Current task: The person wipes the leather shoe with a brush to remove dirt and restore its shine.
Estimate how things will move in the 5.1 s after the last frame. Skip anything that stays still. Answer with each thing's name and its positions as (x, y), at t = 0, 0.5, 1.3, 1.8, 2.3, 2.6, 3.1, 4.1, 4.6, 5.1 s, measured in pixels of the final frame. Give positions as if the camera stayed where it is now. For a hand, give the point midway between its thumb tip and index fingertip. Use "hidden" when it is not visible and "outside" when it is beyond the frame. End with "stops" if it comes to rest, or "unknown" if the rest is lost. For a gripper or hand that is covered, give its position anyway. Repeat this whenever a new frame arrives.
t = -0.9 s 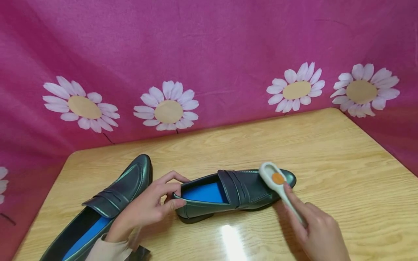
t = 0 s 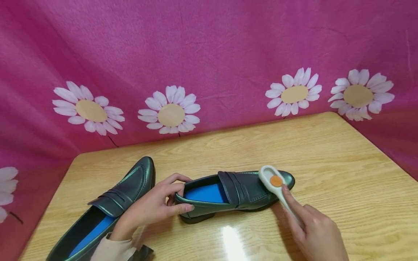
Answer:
white shoe brush with orange button: (280, 193) (270, 197) (303, 181) (269, 175) (243, 186) (241, 173) (241, 182) (253, 192) (261, 195) (265, 197)
right hand: (280, 196) (276, 197) (303, 183) (270, 176) (248, 184) (244, 175) (244, 185) (257, 194) (262, 196) (266, 201)

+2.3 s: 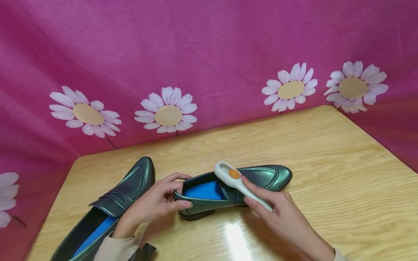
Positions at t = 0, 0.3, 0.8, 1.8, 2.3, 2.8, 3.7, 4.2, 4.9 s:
dark green leather loafer: (231, 189) (231, 189) (231, 189) (232, 188) (231, 188) (232, 188) (232, 188) (228, 181) (223, 190)
white shoe brush with orange button: (240, 185) (237, 172) (238, 181) (250, 191) (258, 193) (262, 195) (257, 199) (299, 179) (297, 179)
left hand: (187, 200) (188, 200) (187, 200) (188, 199) (188, 198) (187, 199) (182, 184) (180, 185) (177, 213)
right hand: (245, 183) (240, 174) (241, 184) (254, 193) (259, 194) (263, 198) (262, 201) (300, 183) (302, 179)

